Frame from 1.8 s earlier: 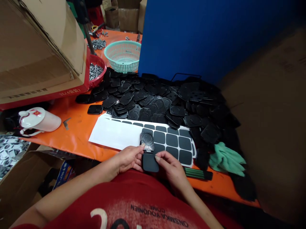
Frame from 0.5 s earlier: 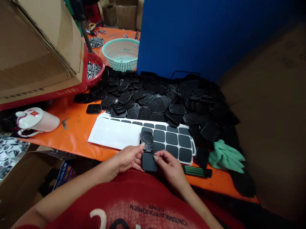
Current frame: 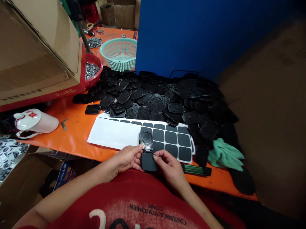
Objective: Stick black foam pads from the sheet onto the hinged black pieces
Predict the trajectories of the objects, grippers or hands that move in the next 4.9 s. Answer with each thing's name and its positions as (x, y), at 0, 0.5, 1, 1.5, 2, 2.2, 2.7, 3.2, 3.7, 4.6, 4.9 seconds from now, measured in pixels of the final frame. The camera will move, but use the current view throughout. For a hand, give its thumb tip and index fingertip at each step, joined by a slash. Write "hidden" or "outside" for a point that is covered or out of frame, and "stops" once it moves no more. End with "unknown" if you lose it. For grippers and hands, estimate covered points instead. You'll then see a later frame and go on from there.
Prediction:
right hand: (154, 155)/(155, 158) (153, 155)/(154, 158) (159, 156)/(159, 158) (153, 156)/(154, 159) (152, 156)/(153, 159) (152, 157)/(153, 159) (153, 157)/(153, 160) (157, 161)/(158, 164) (154, 157)/(155, 159) stops

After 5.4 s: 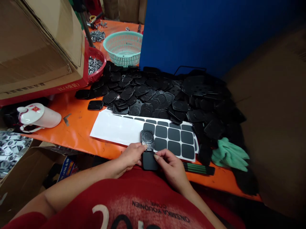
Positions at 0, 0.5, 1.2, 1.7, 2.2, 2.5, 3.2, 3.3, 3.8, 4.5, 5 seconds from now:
hinged black plastic piece: (148, 146) (150, 143) (139, 142) hidden hidden hidden hidden hidden hidden hidden hidden
black foam pad: (150, 161) (150, 157) (135, 153) hidden hidden hidden hidden hidden hidden hidden hidden
hinged black plastic piece: hidden hidden hidden (179, 116) (171, 126) (165, 143) (151, 142) (150, 149) (162, 158) (163, 162) (163, 167)
green and black utility knife: (198, 169) (198, 169) (198, 169) (198, 169) (198, 169) (198, 169) (198, 169) (189, 169) (192, 180) (193, 183) (192, 185)
left hand: (149, 144)/(149, 150) (150, 143)/(150, 152) (144, 154)/(141, 150) unknown
right hand: (155, 154)/(156, 159) (158, 154)/(155, 151) (159, 143)/(153, 143) (185, 118)/(177, 112) (182, 119)/(177, 124) (170, 134)/(165, 138) (170, 161)/(166, 154) (182, 168)/(179, 158) (189, 181)/(182, 166) (185, 184)/(179, 168) (185, 182)/(179, 167)

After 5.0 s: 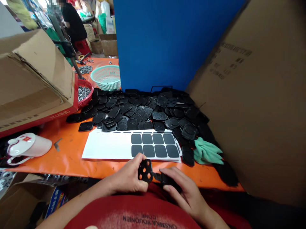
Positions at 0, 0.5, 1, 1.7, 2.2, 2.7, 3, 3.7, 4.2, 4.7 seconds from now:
hinged black plastic piece: (145, 171) (148, 172) (147, 176) (138, 158) (148, 165) (146, 148) (160, 140) (154, 139) stops
green and black utility knife: (166, 180) (169, 182) (167, 168) (164, 165) stops
white sheet of foam pads: (131, 146) (131, 146) (131, 146) (131, 146) (131, 146) (131, 146) (129, 148) (127, 144) (130, 139) (130, 141)
left hand: (146, 188)/(147, 169) (147, 188)/(148, 169) (152, 193)/(150, 171) (134, 145)/(132, 145) (143, 170)/(140, 168) (145, 165)/(140, 151) (120, 158)/(127, 155) (132, 151)/(131, 151) (133, 150)/(133, 144) (129, 150)/(127, 146)
right hand: (167, 183)/(161, 170) (170, 189)/(163, 175) (166, 173)/(161, 164) (154, 165)/(152, 161) (151, 154)/(152, 156) (151, 141)/(151, 146) (162, 134)/(165, 130) (137, 155)/(132, 149) (139, 150)/(132, 148) (142, 150)/(133, 149)

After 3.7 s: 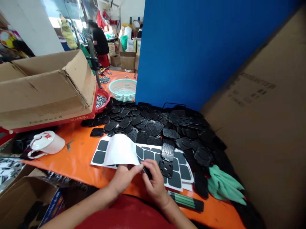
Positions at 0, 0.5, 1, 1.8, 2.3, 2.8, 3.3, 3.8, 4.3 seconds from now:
hinged black plastic piece: (167, 160) (167, 160) (167, 160) (167, 160) (167, 160) (171, 159) (152, 164) (148, 166) (148, 166)
black foam pad: (145, 169) (145, 167) (142, 166) (144, 169) (176, 162) (179, 161) (167, 171) (153, 183) (151, 183)
left hand: (141, 166)/(139, 166) (142, 166)/(142, 159) (137, 165)/(136, 160) (137, 167)/(135, 161) (129, 162)/(129, 174) (177, 174)/(163, 160) (150, 167)/(148, 167) (140, 163)/(150, 175) (141, 164)/(149, 177)
right hand: (146, 171)/(141, 164) (148, 167)/(140, 163) (150, 168)/(142, 165) (149, 166)/(141, 163) (177, 162)/(178, 154) (185, 166)/(183, 166) (176, 171)/(175, 172) (159, 179)/(160, 185) (157, 179)/(159, 186)

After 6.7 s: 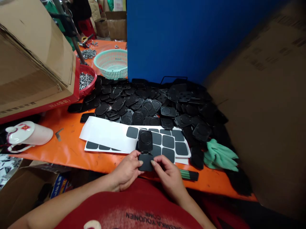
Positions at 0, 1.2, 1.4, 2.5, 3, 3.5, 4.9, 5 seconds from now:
hinged black plastic piece: hidden hidden hidden (203, 131) (201, 132) (204, 131) (145, 149) (145, 149)
left hand: (146, 163)/(143, 156) (142, 157)/(142, 153) (141, 156)/(143, 152) unknown
right hand: (152, 160)/(153, 166) (153, 152)/(156, 163) (153, 152)/(155, 161) (199, 151)/(196, 142) (195, 134)/(209, 128) (207, 134)/(207, 126) (158, 146)/(152, 145) (157, 146)/(150, 150)

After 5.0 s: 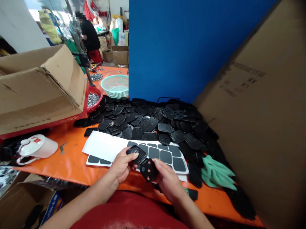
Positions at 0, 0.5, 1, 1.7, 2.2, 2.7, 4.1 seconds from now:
white sheet of foam pads: (125, 151) (125, 151) (126, 156) (127, 153) (122, 151) (126, 155) (111, 151)
hinged black plastic piece: (143, 163) (144, 167) (162, 154) (156, 153) stops
black foam pad: (131, 144) (131, 144) (131, 144) (131, 144) (131, 144) (135, 156) (172, 155)
left hand: (140, 154)/(136, 149) (142, 159)/(137, 149) (117, 165)/(123, 160) (129, 176)/(127, 168) (126, 157)/(123, 152) (127, 160)/(129, 156) (105, 149)/(87, 137)
right hand: (154, 160)/(148, 164) (148, 166)/(148, 174) (166, 155)/(165, 154) (140, 171)/(132, 158) (138, 167)/(132, 158) (136, 159)/(126, 159) (180, 157)/(182, 157)

